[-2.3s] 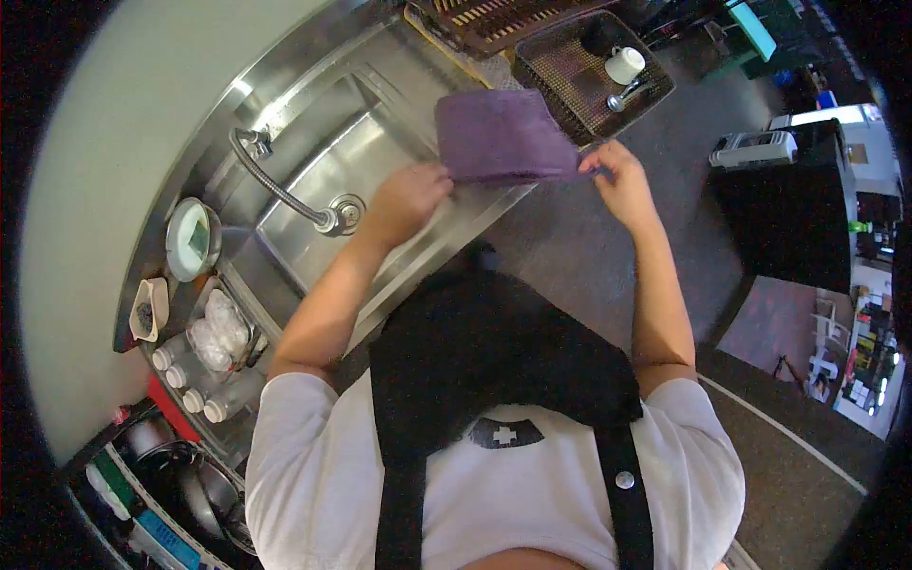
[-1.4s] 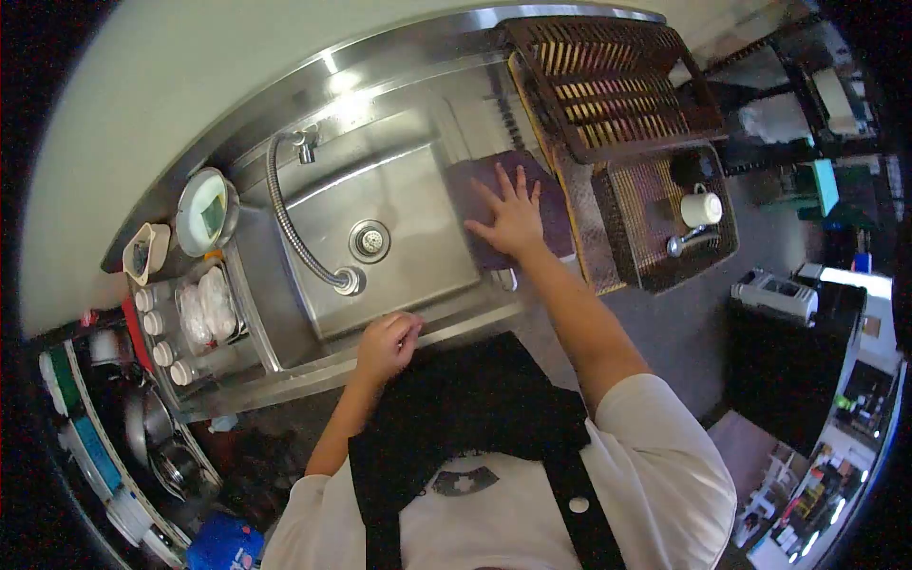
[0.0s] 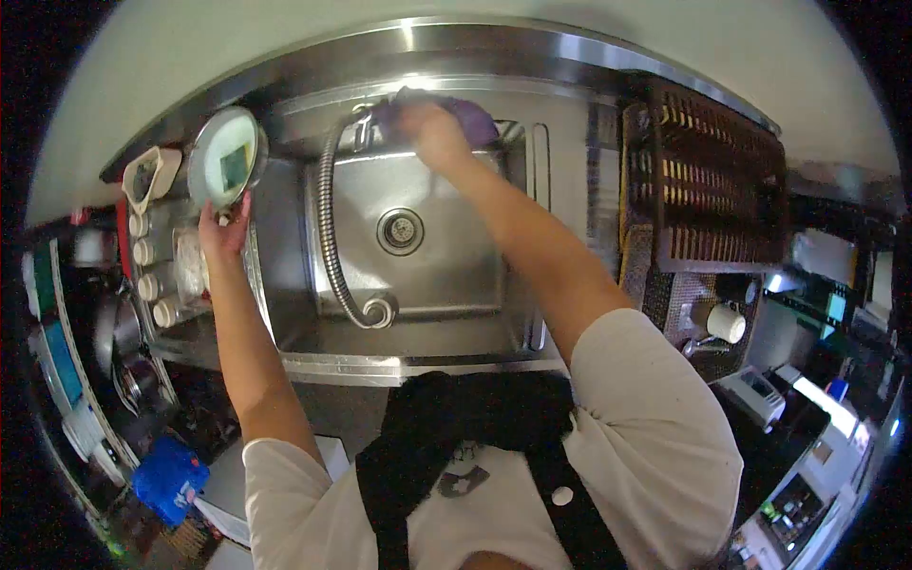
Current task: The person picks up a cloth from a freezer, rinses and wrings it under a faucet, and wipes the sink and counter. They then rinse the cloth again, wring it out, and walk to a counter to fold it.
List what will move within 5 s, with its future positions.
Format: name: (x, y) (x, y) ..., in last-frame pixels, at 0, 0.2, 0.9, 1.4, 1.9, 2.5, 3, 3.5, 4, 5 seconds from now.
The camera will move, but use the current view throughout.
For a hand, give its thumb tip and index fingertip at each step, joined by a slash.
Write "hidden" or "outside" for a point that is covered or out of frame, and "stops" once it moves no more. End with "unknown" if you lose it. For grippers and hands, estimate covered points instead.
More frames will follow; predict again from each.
purple cloth: (453, 117) (489, 137) (515, 328) (570, 221) (534, 365) (542, 364) (539, 352) (534, 227) (571, 329) (373, 376)
metal bowl with soapy water and sponge: (227, 157) (228, 159) (195, 180) (148, 180) (434, 63) (567, 134) (595, 132) stops
left hand: (210, 196)/(222, 191) (219, 191)/(229, 183) (188, 223)/(201, 209) (117, 262)/(129, 244) (378, 148)/(379, 124) (566, 175)/(560, 139) (593, 162)/(574, 151) (448, 335)/(452, 325) (398, 341)/(404, 335) (216, 345)/(220, 338)
right hand: (416, 132)/(396, 119) (508, 119)/(485, 96) (536, 337)/(522, 332) (596, 226)/(585, 207) (556, 370)/(547, 360) (559, 374)/(557, 360) (556, 360)/(553, 346) (555, 222)/(545, 207) (591, 308)/(577, 304) (414, 399)/(387, 394)

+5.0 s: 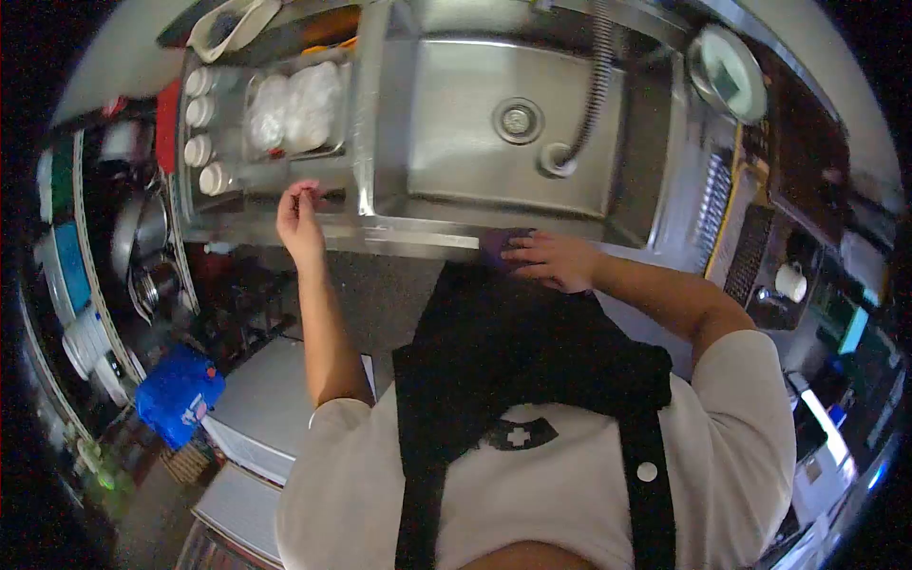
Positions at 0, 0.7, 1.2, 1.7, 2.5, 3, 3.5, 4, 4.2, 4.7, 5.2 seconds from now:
purple cloth: (503, 248) (342, 211) (363, 25) (424, 105) (510, 173) (533, 167) (557, 162) (559, 136) (533, 150) (566, 167) (538, 176)
left hand: (305, 187)/(312, 180) (284, 224)/(289, 216) (316, 139)/(301, 137) (301, 145)/(275, 159) (509, 8)/(524, 17) (515, 128)/(535, 135) (574, 169)/(566, 139) (549, 155)/(553, 147) (537, 153)/(546, 132) (537, 162)/(540, 142) (535, 175)/(553, 149)
right hand: (545, 280)/(519, 269) (369, 216)/(349, 218) (380, 37)/(360, 27) (439, 97)/(430, 82) (533, 160)/(535, 151) (533, 150)/(548, 133) (569, 142)/(567, 147) (545, 163)/(551, 139) (546, 158)/(551, 142) (576, 154)/(564, 148) (528, 23)/(519, 3)

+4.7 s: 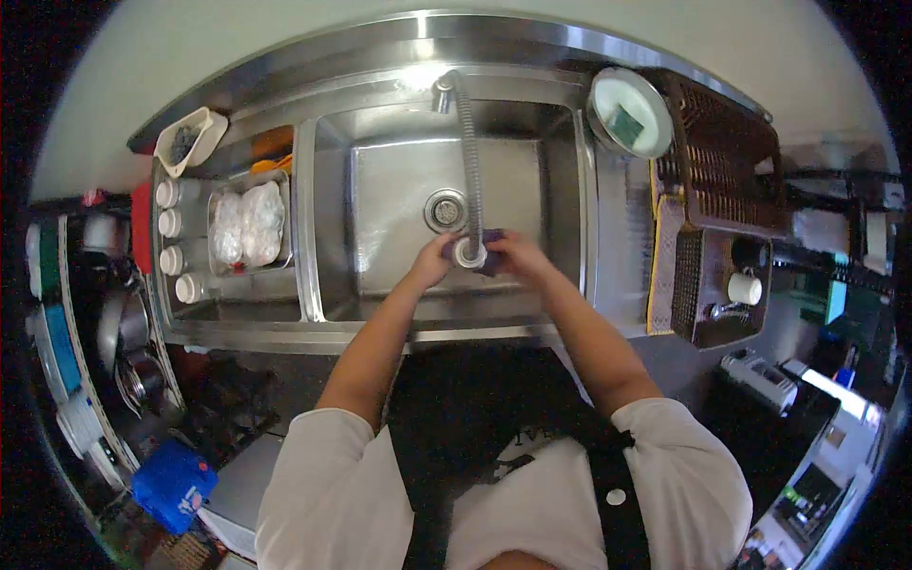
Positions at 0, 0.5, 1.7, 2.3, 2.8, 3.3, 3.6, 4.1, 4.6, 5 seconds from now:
purple cloth: (484, 252) (458, 267) (395, 251) (372, 278) (389, 282) (404, 286) (384, 261) (358, 259) (322, 229) (275, 182)
cream plastic scrubber caddy: (190, 140) (190, 140) (190, 140) (190, 140) (190, 140) (190, 140) (190, 140) (190, 140) (186, 139) (169, 136)
left hand: (460, 253)/(461, 233) (455, 267)/(467, 240) (384, 238)/(377, 237) (400, 235)/(414, 232) (434, 272)/(437, 267) (407, 241)/(429, 259) (360, 245)/(370, 240) (338, 234)/(332, 227) (176, 155)/(182, 154) (162, 153)/(162, 152)
right hand: (489, 240)/(479, 236) (429, 126)/(419, 107) (408, 222)/(392, 220) (368, 273)/(362, 258) (376, 309)/(363, 299) (392, 289)/(388, 260) (405, 260)/(414, 238) (387, 248)/(389, 238) (339, 224)/(347, 216) (273, 108)/(283, 113)

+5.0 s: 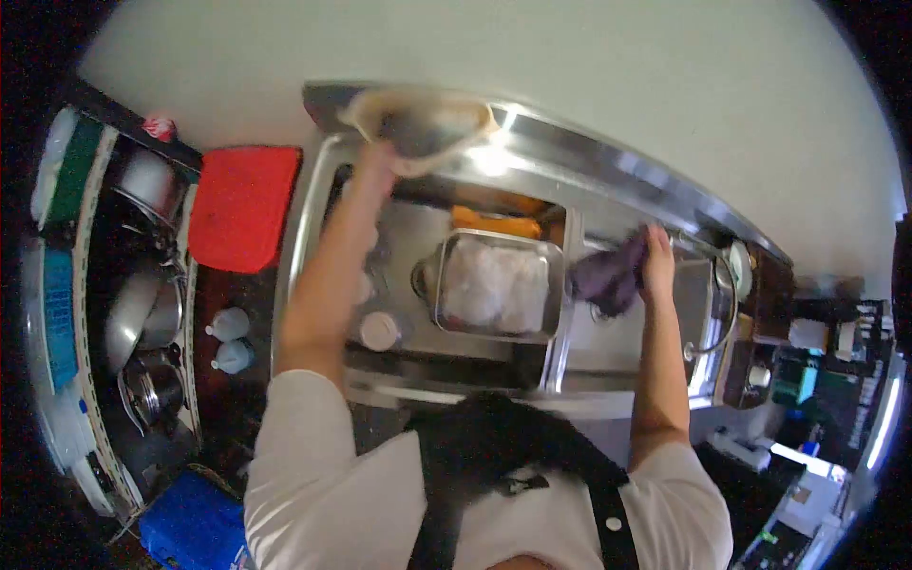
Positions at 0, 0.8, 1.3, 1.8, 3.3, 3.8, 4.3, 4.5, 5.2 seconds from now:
purple cloth: (611, 276) (333, 141) (489, 167) (643, 208) (585, 293) (562, 377) (554, 382) (570, 398) (695, 391)
cream plastic scrubber caddy: (420, 128) (262, 196) (337, 140) (350, 140) (356, 135) stops
left hand: (387, 140)/(385, 138) (234, 225)/(234, 222) (303, 154)/(305, 152) (316, 155)/(316, 154) (472, 341)/(476, 330) (474, 339)/(475, 331) (487, 315)/(484, 292) outside outside
right hand: (650, 225)/(640, 227) (332, 161)/(323, 148) (504, 181)/(486, 168) (637, 218)/(640, 207) (592, 313)/(585, 295) (567, 393)/(561, 388) (558, 394)/(554, 390) (570, 418)/(564, 411) (693, 403)/(692, 399)

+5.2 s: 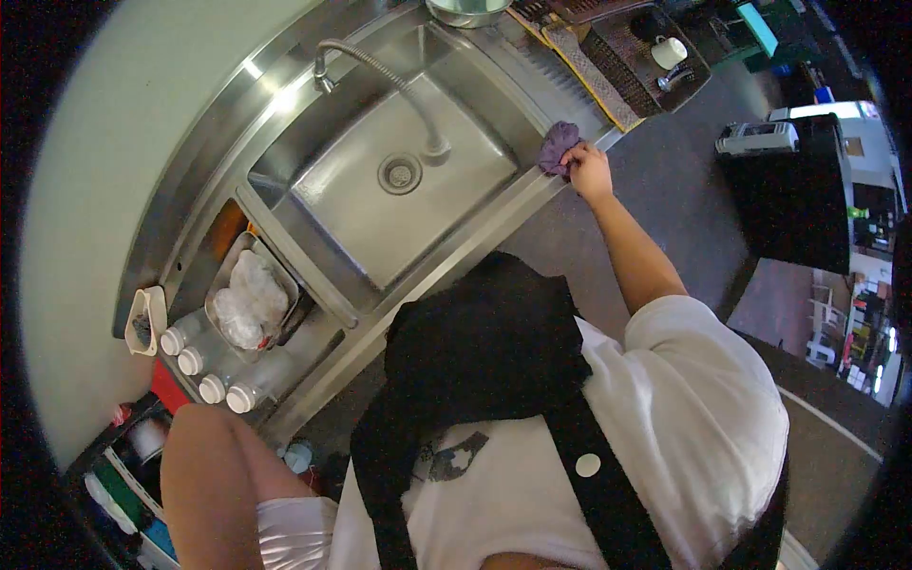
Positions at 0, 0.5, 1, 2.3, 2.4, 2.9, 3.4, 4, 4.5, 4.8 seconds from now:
purple cloth: (559, 148) (480, 168) (448, 236) (238, 471) (226, 460) (160, 361) (229, 444) (328, 379) (92, 193) outside
right hand: (572, 163)/(564, 160) (497, 157)/(486, 157) (472, 218)/(459, 226) (254, 472)/(249, 480) (243, 463)/(236, 469) (163, 380)/(157, 370) (242, 461)/(239, 463) (345, 385)/(343, 380) (95, 170)/(99, 142) outside

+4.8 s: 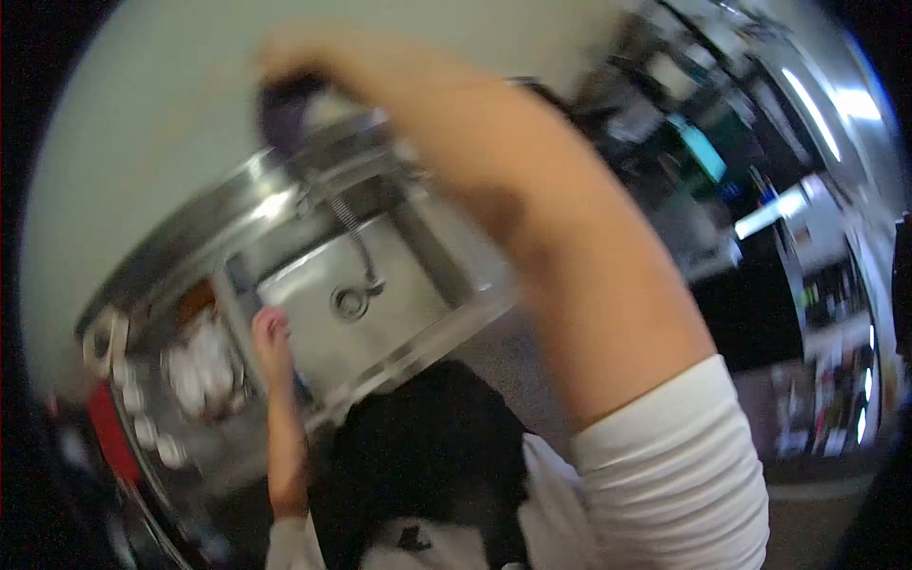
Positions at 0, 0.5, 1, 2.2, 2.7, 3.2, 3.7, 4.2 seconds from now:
purple cloth: (288, 114) (341, 254) (292, 244) (346, 242) (324, 319) (324, 363) (285, 291) (314, 327)
flexible metal faucet: (346, 221) (334, 207) (291, 220) (311, 188) stops
left hand: (280, 320)/(280, 310) (378, 291)/(367, 261) (329, 317)/(324, 291) (293, 369)/(290, 358) stops
right hand: (277, 84)/(285, 76) (336, 238)/(314, 216) (297, 249)/(286, 219) (349, 260)/(348, 240) (341, 310)/(324, 312) (332, 350)/(321, 354) (280, 298)/(261, 294) (324, 318)/(309, 317)

